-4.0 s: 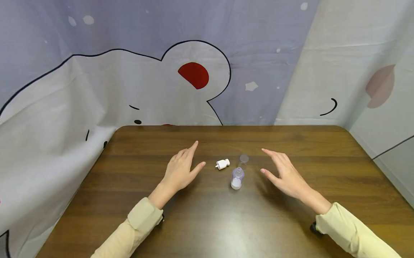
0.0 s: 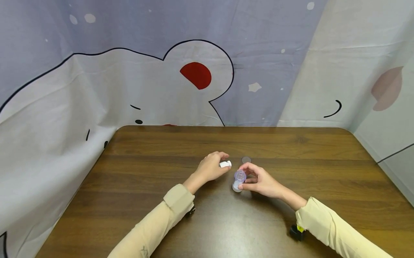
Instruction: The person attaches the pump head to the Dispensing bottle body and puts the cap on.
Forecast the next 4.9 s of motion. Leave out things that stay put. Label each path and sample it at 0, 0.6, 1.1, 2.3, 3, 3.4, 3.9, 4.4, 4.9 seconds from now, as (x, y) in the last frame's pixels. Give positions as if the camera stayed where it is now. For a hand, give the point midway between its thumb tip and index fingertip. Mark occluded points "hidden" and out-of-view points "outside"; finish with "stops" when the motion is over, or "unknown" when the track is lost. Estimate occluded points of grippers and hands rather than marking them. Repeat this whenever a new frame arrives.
white pump head: (225, 165) (226, 164) (226, 164) (223, 163) (223, 160) (226, 157) (232, 156) (236, 157) (240, 160)
left hand: (229, 161) (229, 163) (229, 163) (226, 162) (227, 158) (232, 156) (235, 156) (239, 156) (242, 159)

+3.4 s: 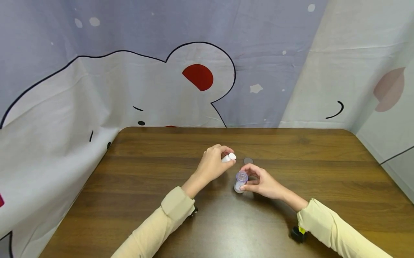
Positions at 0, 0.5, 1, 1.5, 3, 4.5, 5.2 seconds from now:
white pump head: (228, 158) (234, 157) (238, 157) (242, 161) (245, 169) stops
left hand: (233, 157) (237, 157) (240, 157) (244, 160) (246, 167) stops

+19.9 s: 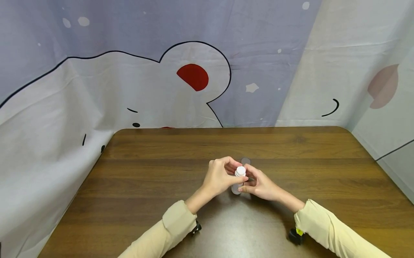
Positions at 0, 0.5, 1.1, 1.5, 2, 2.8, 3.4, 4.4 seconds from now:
clear plastic cap: (246, 162) (246, 162) (246, 162) (246, 162) (246, 162) (246, 162) (246, 163) (242, 153)
left hand: (243, 172) (244, 172) (243, 164) (238, 154) (243, 156) (245, 161) (246, 163) (244, 151)

